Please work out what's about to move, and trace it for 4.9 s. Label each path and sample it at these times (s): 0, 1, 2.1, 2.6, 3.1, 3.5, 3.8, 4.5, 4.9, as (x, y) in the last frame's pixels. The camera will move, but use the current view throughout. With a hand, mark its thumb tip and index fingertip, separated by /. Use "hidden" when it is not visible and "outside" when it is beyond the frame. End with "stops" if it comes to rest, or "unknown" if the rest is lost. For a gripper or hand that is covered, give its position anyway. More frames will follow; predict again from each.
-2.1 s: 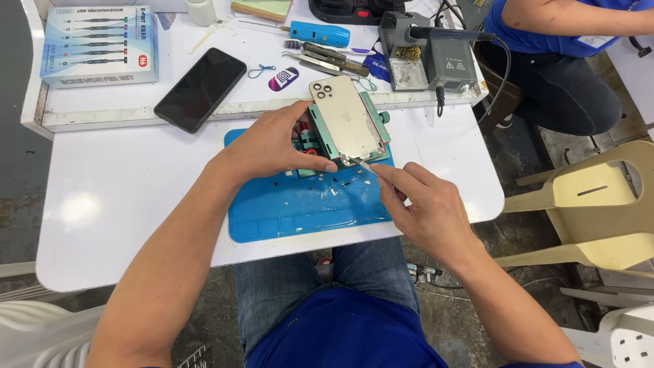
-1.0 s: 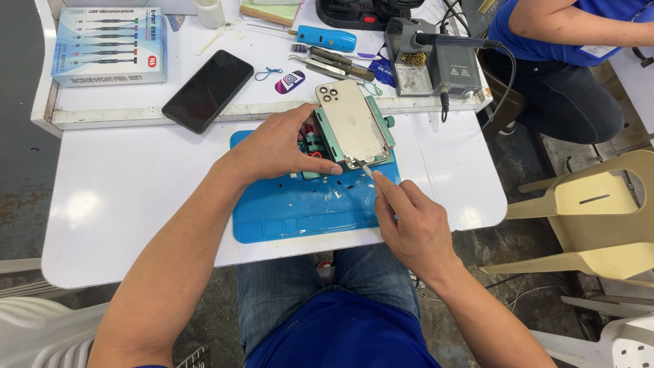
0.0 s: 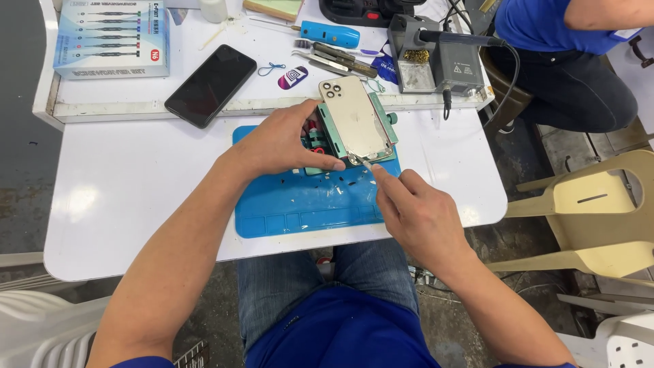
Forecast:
right hand: (386, 186)/(375, 174) (396, 183)/(384, 174) (399, 182)/(385, 171) (399, 184)/(384, 172) (395, 187)/(380, 176) (397, 185)/(384, 175) (399, 181)/(388, 175) (396, 184)/(383, 174) (392, 187)/(379, 174)

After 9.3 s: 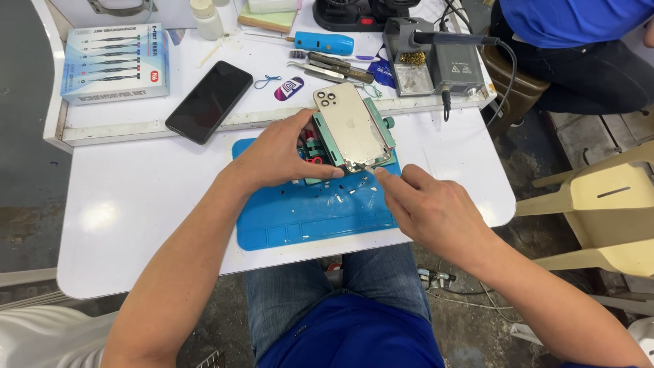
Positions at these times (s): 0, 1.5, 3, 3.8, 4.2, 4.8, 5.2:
silver precision craft knife: (376, 173) (380, 168) (376, 174) (385, 186) (384, 186) (378, 176) (376, 176)
right hand: (394, 188)/(378, 177) (402, 176)/(383, 172) (398, 189)/(378, 176) (400, 196)/(379, 183) (396, 197)/(376, 185) (395, 191)/(381, 179) (392, 190)/(376, 179)

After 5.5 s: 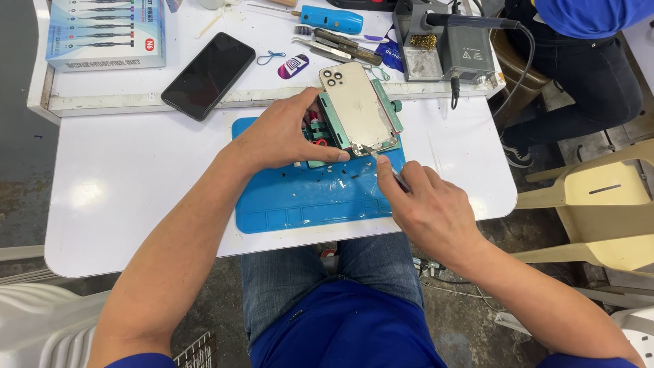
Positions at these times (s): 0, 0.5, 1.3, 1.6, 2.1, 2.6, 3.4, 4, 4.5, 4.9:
silver precision craft knife: (390, 170) (386, 159) (394, 167) (397, 164) (383, 157) (395, 164) (389, 164) (387, 153) (412, 154) (421, 177)
right hand: (403, 183)/(383, 168) (404, 171)/(386, 161) (407, 177)/(386, 163) (413, 174)/(388, 158) (404, 174)/(382, 159) (412, 178)/(389, 162) (403, 179)/(381, 162) (403, 168)/(389, 156) (422, 165)/(418, 155) (425, 174)/(417, 168)

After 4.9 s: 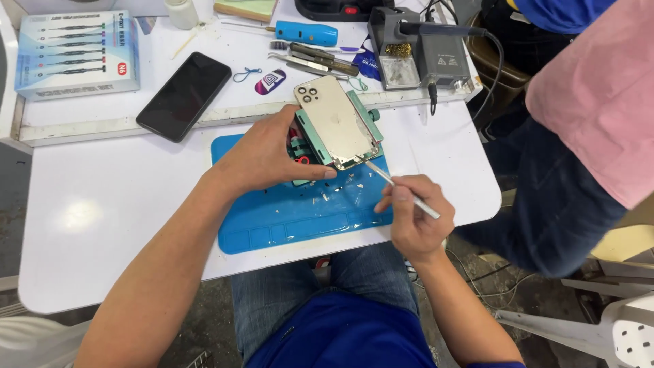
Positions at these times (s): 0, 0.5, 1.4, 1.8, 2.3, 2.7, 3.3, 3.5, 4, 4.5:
silver precision craft knife: (399, 188) (379, 194) (376, 192) (375, 195) (372, 197) (377, 192) (379, 192) (376, 192) (377, 199) (385, 190)
left hand: (337, 176)/(306, 115) (338, 176)/(308, 114) (353, 179)/(302, 113) stops
right hand: (402, 185)/(394, 180) (374, 192)/(368, 184) (374, 189)/(367, 182) (368, 192)/(360, 186) (365, 197)/(359, 191) (375, 191)/(367, 183) (374, 189)/(366, 182) (370, 189)/(363, 184) (370, 198)/(362, 191) (384, 186)/(372, 181)

